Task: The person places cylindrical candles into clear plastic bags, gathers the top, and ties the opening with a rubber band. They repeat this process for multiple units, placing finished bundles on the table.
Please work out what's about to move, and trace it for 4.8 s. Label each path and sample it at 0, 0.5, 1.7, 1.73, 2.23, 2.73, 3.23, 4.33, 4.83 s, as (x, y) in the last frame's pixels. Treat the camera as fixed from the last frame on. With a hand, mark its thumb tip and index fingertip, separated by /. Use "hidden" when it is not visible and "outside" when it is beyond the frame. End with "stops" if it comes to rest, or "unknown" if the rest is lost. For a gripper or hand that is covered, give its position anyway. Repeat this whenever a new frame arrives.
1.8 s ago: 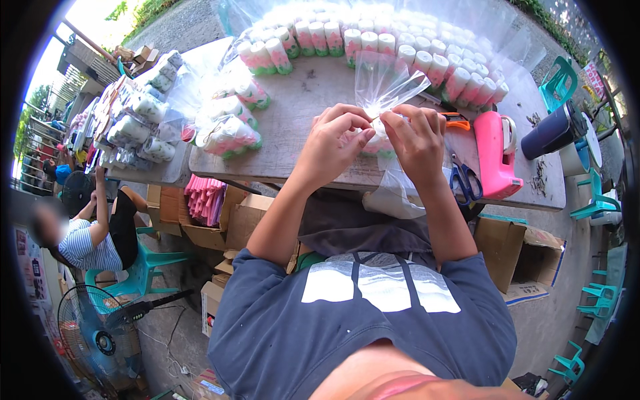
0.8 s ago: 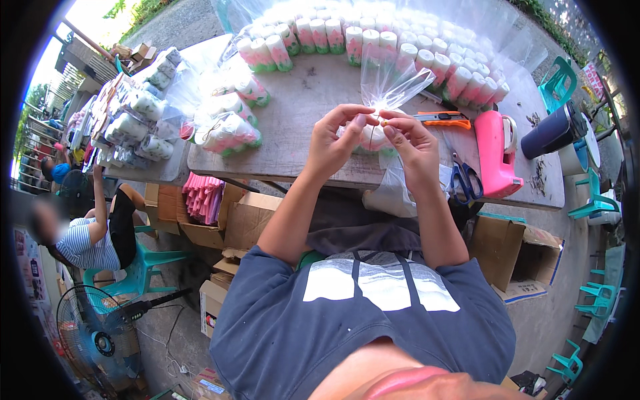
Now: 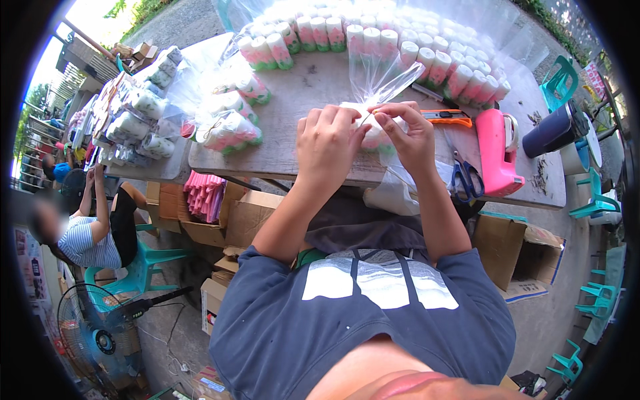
thin gold tie band: (367, 113) (370, 110) (366, 127) (366, 128) (372, 113) (372, 122) (371, 116) (377, 129) (372, 115)
left hand: (361, 125)/(354, 122) (365, 121)/(366, 118) (370, 127)/(366, 125) (370, 127)/(366, 125) (364, 126)/(370, 121) (365, 124)/(367, 118) (359, 126)/(360, 116) (360, 133)/(363, 134) (363, 117)/(371, 112)
right hand: (375, 119)/(374, 113) (379, 120)/(378, 109) (378, 131)/(375, 125) (379, 130)/(376, 124) (380, 118)/(377, 108) (384, 125)/(386, 122) (379, 124)/(384, 114) (389, 133)/(385, 133) (375, 123)/(375, 117)

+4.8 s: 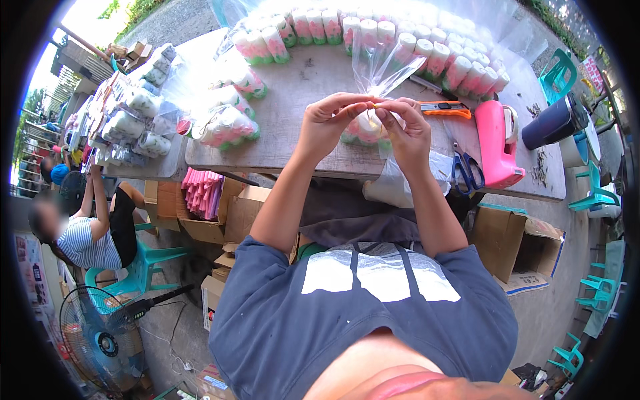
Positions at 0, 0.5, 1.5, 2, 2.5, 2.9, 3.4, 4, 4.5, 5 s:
left hand: (361, 109)/(369, 105) (361, 121)/(355, 113) (374, 112)/(368, 105) (367, 114)/(368, 108) (367, 112)/(367, 109) (368, 110)/(369, 103) (357, 111)/(362, 105) (365, 112)/(368, 108) (356, 95)/(350, 83) (351, 100)/(343, 90)
right hand: (373, 115)/(374, 110) (372, 109)/(374, 101) (380, 110)/(396, 100) (380, 108)/(380, 101) (380, 108)/(380, 99) (377, 112)/(392, 113) (378, 117)/(386, 123) (374, 119)/(379, 118) (381, 115)/(388, 114) (390, 111)/(396, 110)

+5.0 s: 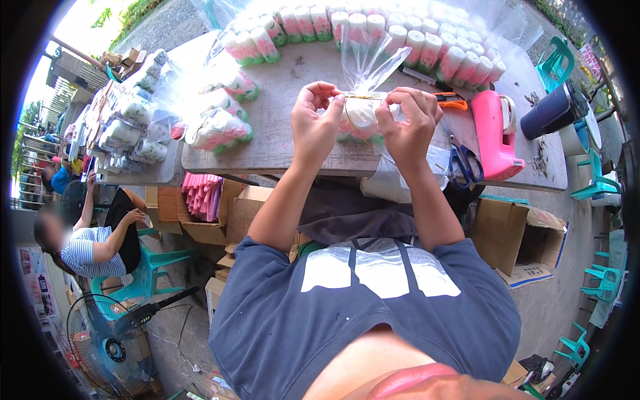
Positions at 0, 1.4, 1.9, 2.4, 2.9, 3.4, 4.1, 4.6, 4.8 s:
left hand: (342, 95)/(333, 86) (346, 110)/(338, 102) (352, 109)/(344, 102) (350, 110)/(343, 102) (357, 105)/(348, 98) (361, 100)/(352, 96) (358, 99)/(353, 96) (356, 105)/(349, 100) (353, 109)/(347, 103)
right hand: (383, 104)/(388, 103) (389, 107)/(393, 99) (378, 112)/(382, 102) (383, 109)/(386, 99) (383, 108)/(388, 102) (370, 110)/(379, 100) (376, 97)/(383, 98) (386, 102)/(385, 94) (386, 104)/(385, 94)

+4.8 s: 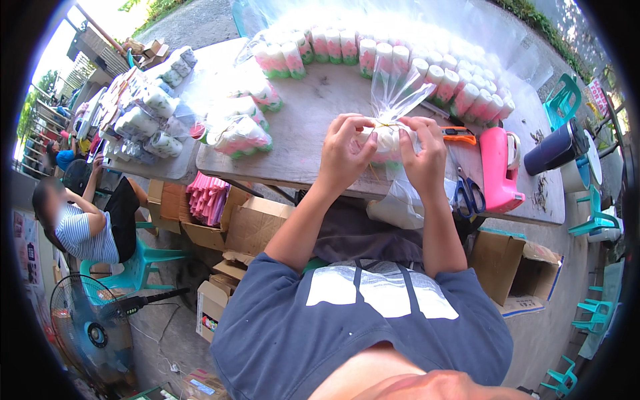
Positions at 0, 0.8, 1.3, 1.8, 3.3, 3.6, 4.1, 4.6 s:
thin gold tie band: (386, 125) (385, 129) (384, 127) (396, 126) (394, 127) (394, 128) (397, 127) (397, 119)
left hand: (373, 135)/(369, 128) (375, 138)/(371, 132) (377, 142)/(373, 134) (388, 140)/(383, 132) (388, 142)/(380, 137) (387, 143)/(379, 136) (375, 144)/(361, 127) (354, 127)/(369, 120)
right hand: (403, 133)/(404, 124) (386, 141)/(394, 137) (386, 138)/(392, 134) (396, 135)/(399, 131) (401, 142)/(406, 138) (404, 146)/(407, 144) (402, 154)/(418, 139) (394, 150)/(417, 130)

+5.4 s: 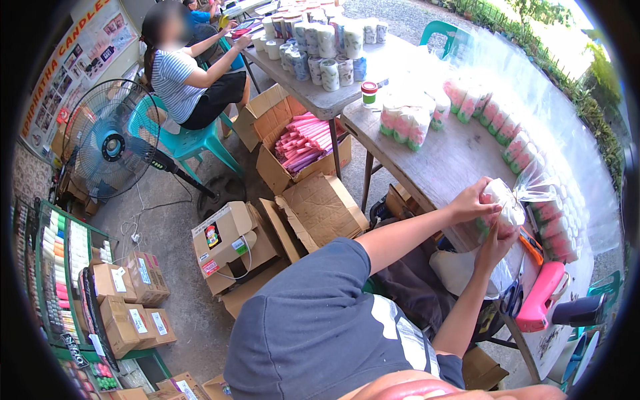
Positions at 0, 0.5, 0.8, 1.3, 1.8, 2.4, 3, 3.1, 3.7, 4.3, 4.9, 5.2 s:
clear bag of pink and green floral candles: (501, 206) (501, 205) (502, 206) (502, 206) (496, 206) (502, 208) (505, 211) (505, 211) (505, 211) (496, 208) (458, 268) (403, 298)
thin gold tie band: (515, 196) (514, 193) (514, 194) (514, 194) (511, 195) (507, 196) (510, 198) (510, 198) (510, 198) (505, 194) (436, 252) (372, 298)
blue-handled scissors: (514, 291) (514, 291) (514, 291) (514, 291) (513, 289) (513, 286) (490, 266) (490, 262) (489, 246) (514, 272) stops
left hand: (498, 209)/(495, 184) (499, 206)/(494, 182) (499, 205)/(494, 182) (499, 206)/(494, 183) (490, 198)/(488, 177) (476, 208)/(479, 200) (486, 199)/(484, 193) (487, 199)/(485, 193) (488, 195)/(486, 194) (478, 212)/(488, 173) (429, 225)/(448, 252) (415, 268)/(420, 296)
right hand: (497, 219)/(513, 216) (495, 217)/(513, 214) (496, 217)/(513, 214) (496, 218)/(514, 216) (503, 221)/(509, 211) (506, 300)/(516, 297) (482, 273)/(489, 271) (478, 265)/(485, 266) (478, 243)/(485, 252) (509, 281)/(520, 282) (464, 284)/(476, 253) (415, 302)/(430, 272)

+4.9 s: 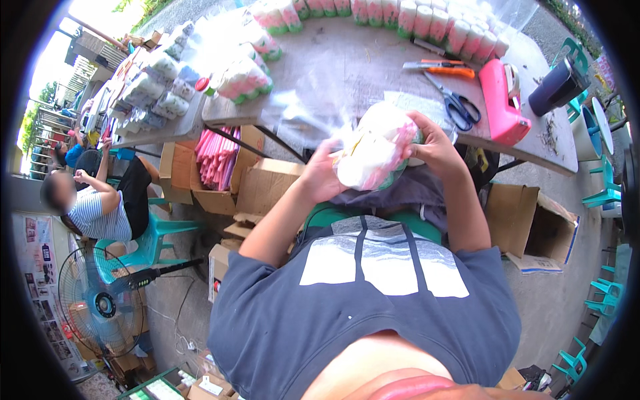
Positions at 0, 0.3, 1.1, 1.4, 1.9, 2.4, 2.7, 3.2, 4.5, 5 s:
clear bag of pink and green floral candles: (375, 148) (361, 210) (365, 213) (366, 195) (365, 213) (355, 200) (355, 201) (373, 215) (379, 231) (352, 208)
thin gold tie band: (345, 152) (338, 231) hidden hidden hidden hidden hidden hidden hidden hidden
left hand: (325, 135)/(366, 140) (352, 177)/(387, 192) (350, 178)/(389, 186) (344, 189)/(383, 183) (361, 220)/(380, 195) (335, 167)/(363, 173) (332, 166)/(362, 174) (359, 183)/(383, 196) (394, 212)/(403, 203) (316, 157)/(385, 157)
right hand: (397, 155)/(388, 120) (379, 202)/(365, 169) (370, 190)/(362, 182) (414, 165)/(410, 157) (379, 190)/(377, 185) (524, 101)/(524, 97) (520, 133)/(531, 130) (522, 100)/(516, 104) (387, 216)/(400, 199) (418, 185)/(406, 175)

